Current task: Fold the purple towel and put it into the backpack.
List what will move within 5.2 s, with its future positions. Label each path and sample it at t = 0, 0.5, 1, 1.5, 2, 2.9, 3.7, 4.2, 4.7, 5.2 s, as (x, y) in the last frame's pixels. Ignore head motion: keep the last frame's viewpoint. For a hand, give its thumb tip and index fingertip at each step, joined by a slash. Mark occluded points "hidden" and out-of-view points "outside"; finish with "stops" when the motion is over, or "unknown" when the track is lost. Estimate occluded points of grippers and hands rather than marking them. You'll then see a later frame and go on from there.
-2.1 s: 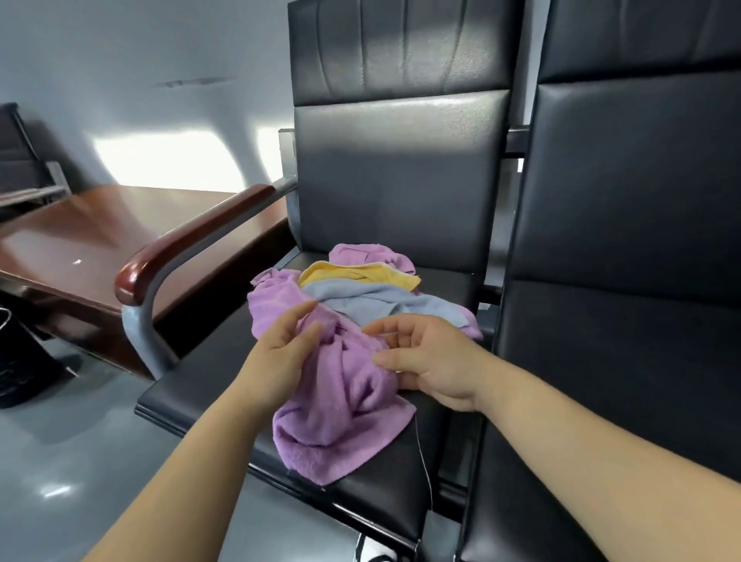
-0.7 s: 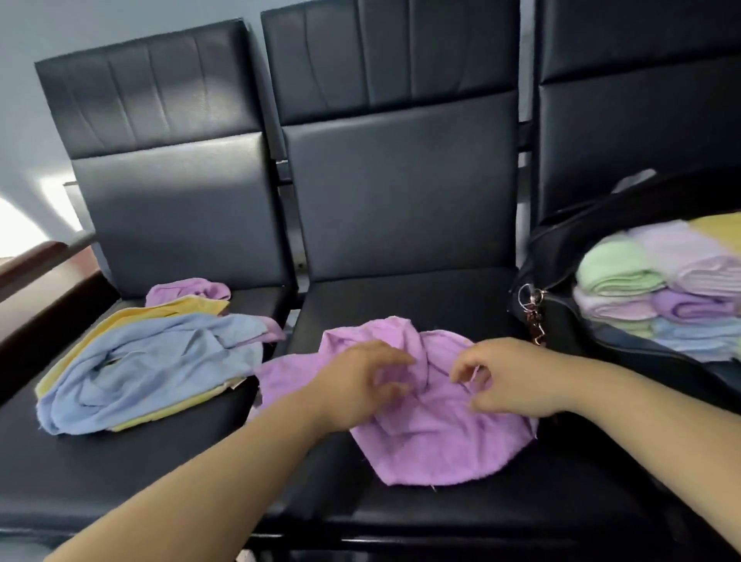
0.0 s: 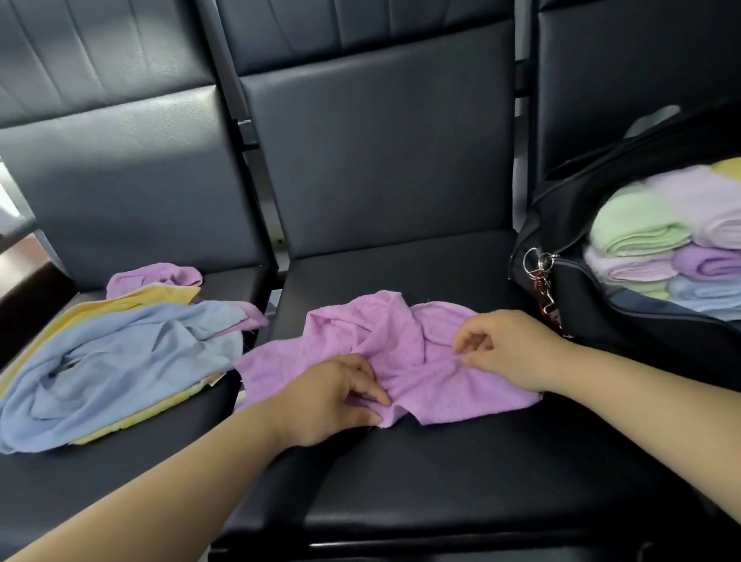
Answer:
purple towel: (396, 362) (394, 350) (401, 352) (418, 365) (408, 355) (406, 351) (398, 323) (410, 311) (414, 326) (437, 331)
left hand: (381, 418)/(391, 405) (375, 390)/(374, 391) (372, 311)/(378, 319) (392, 355)/(389, 339) (366, 303)/(373, 315) (378, 316)/(386, 312) (357, 294)/(376, 304) (363, 289)/(382, 297) (376, 319)/(392, 326) (401, 347)/(413, 343)
right hand: (464, 362)/(460, 358) (422, 403)/(418, 407) (426, 347)/(423, 313) (459, 316)/(442, 309) (447, 314)/(438, 303) (465, 331)/(451, 333) (452, 326)/(449, 324) (460, 280)/(461, 284) (463, 270)/(457, 272) (488, 266)/(494, 271)

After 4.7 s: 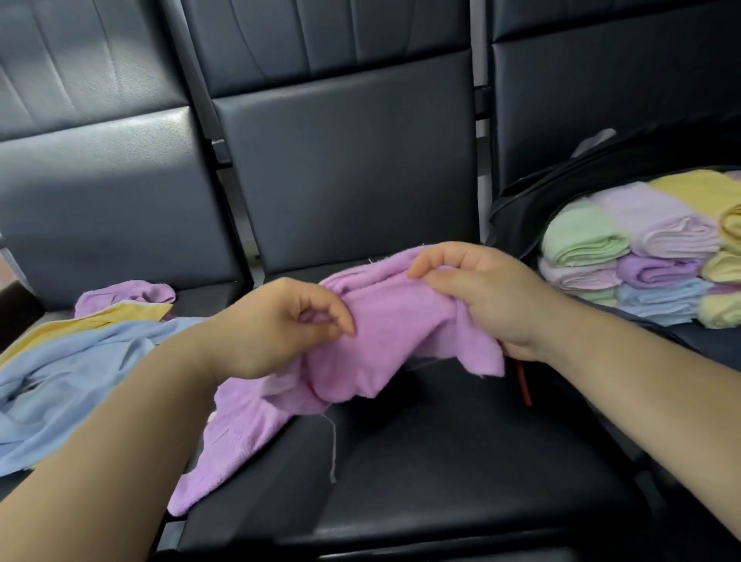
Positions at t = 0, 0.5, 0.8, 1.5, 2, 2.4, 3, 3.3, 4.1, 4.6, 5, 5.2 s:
purple towel: (370, 336) (387, 340) (351, 365) (369, 206) (308, 255) (291, 115) (339, 257) (360, 384) (368, 425) (369, 478) (371, 470) (371, 469)
left hand: (336, 330)/(350, 337) (355, 357)/(364, 352) (291, 282)/(309, 275) unknown
right hand: (416, 282)/(408, 283) (436, 277)/(437, 281) (438, 303)/(428, 280) outside (423, 113)/(380, 109) outside (448, 244)/(417, 233) (464, 361)/(440, 342) (422, 363)/(413, 355) (430, 410)/(417, 397) (422, 368)/(416, 351) (422, 345)/(415, 344)

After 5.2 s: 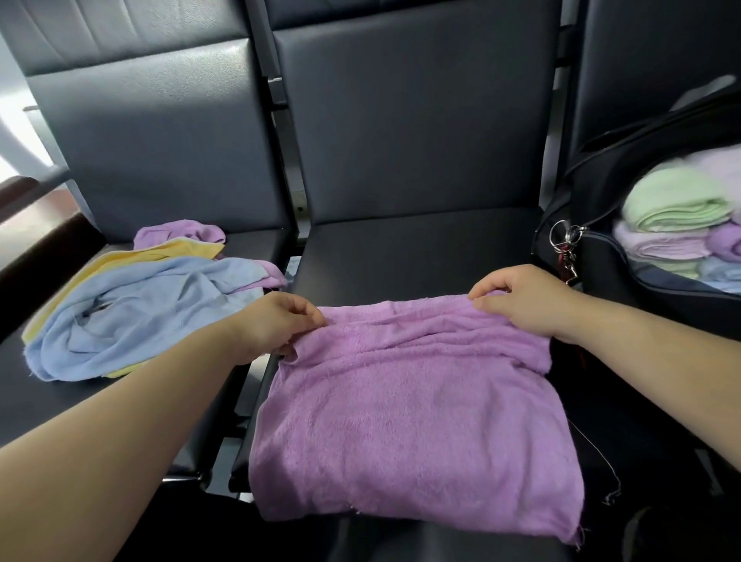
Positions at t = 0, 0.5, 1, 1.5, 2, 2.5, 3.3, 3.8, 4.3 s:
purple towel: (415, 414) (417, 412) (415, 412) (412, 408) (404, 415) (399, 382) (409, 310) (412, 363) (419, 358)
left hand: (315, 324)/(320, 331) (301, 304)/(305, 302) (305, 306)/(307, 303) (299, 301)/(294, 304) (261, 303)/(256, 301) (232, 240)/(239, 234) (247, 288)/(249, 284) (277, 307)/(275, 309) (356, 327)/(365, 309)
right hand: (476, 302)/(469, 300) (489, 288)/(479, 289) (498, 291)/(488, 283) (509, 296)/(495, 291) (497, 315)/(496, 303) (503, 231)/(501, 219) (556, 283)/(537, 271) (519, 287)/(506, 287) (484, 315)/(465, 305)

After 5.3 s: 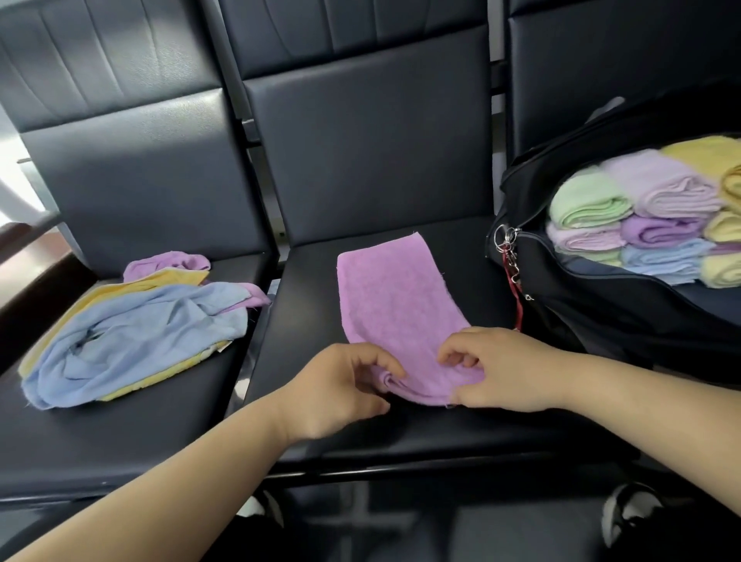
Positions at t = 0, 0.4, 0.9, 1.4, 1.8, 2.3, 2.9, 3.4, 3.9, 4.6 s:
purple towel: (399, 319) (395, 306) (408, 382) (402, 364) (398, 358) (396, 360) (405, 349) (405, 342) (414, 363) (503, 301)
left hand: (386, 408)/(401, 382) (354, 338)/(357, 336) (338, 325)/(342, 323) (337, 316)/(330, 304) (376, 384)/(383, 353) (371, 417)/(379, 351) (357, 348)/(358, 334) (360, 342)/(360, 326) (369, 358)/(378, 326) (438, 280)/(450, 242)
right hand: (452, 397)/(438, 364) (460, 349)/(447, 333) (454, 320)/(445, 311) (428, 296)/(431, 286) (429, 361)/(417, 349) (437, 370)/(413, 344) (447, 345)/(430, 319) (441, 326)/(420, 308) (413, 361)/(399, 352) (500, 301)/(480, 274)

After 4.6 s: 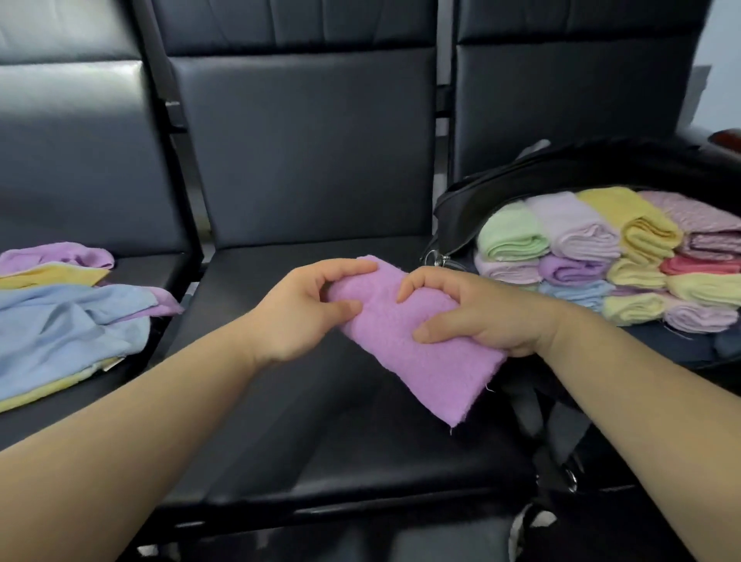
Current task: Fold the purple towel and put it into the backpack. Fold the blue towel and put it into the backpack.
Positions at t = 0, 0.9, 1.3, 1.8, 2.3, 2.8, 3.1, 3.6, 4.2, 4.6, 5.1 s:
purple towel: (417, 340) (520, 176) (496, 218) (509, 210) (516, 214) stops
light blue towel: (64, 334) (64, 334) (64, 334) (64, 334) (64, 334) (64, 334) outside outside outside (228, 411) (234, 392)
left hand: (359, 306)/(375, 266) (462, 158)/(482, 132) (469, 144)/(493, 114) (459, 197)/(473, 169) (150, 291)/(149, 267) (12, 341)/outside (12, 348)/(25, 334) outside (119, 337)/(123, 342) (277, 369)/(279, 368) (304, 390)/(317, 383)
right hand: (416, 337)/(399, 305) (519, 187)/(533, 145) (499, 208)/(502, 182) (507, 194)/(513, 170) (257, 278)/(247, 244) (95, 307)/(98, 288) (69, 326)/(67, 304) (58, 292)/(30, 288) (210, 285)/(177, 278) (358, 358)/(342, 350) (353, 390)/(349, 375)

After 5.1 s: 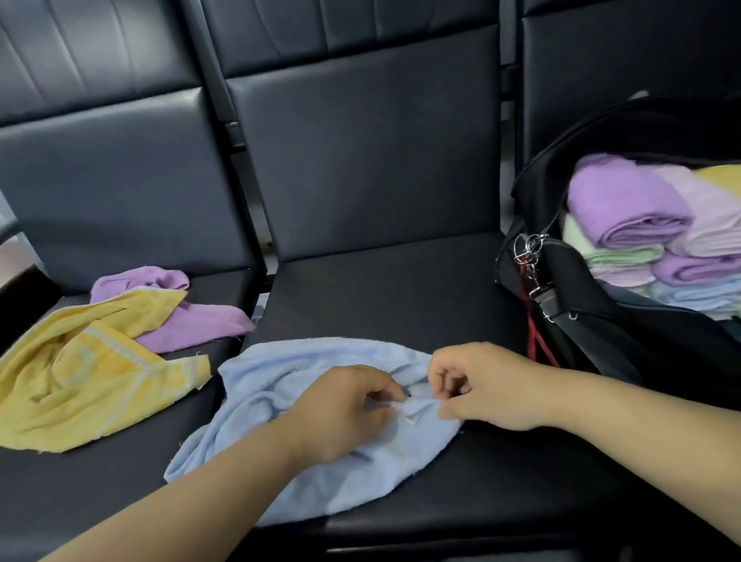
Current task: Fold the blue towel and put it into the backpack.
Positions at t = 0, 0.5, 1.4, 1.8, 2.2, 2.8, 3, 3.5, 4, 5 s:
light blue towel: (330, 423) (310, 404) (330, 447) (342, 454) (351, 453) (344, 438) (343, 426) (378, 408) (384, 398) hidden
left hand: (391, 413)/(405, 405) (380, 330)/(379, 320) (318, 306)/(313, 306) (328, 318)/(348, 319) (347, 336)/(346, 342) (338, 337)/(348, 339) (324, 310)/(346, 316) (338, 300)/(363, 313) (352, 304)/(369, 311) unknown
right hand: (445, 413)/(441, 397) (411, 320)/(410, 312) (425, 326)/(418, 309) (417, 321)/(418, 309) (418, 328)/(421, 321) (420, 326)/(406, 320) (431, 375)/(416, 375) (432, 381)/(422, 384) (438, 384)/(423, 386) unknown

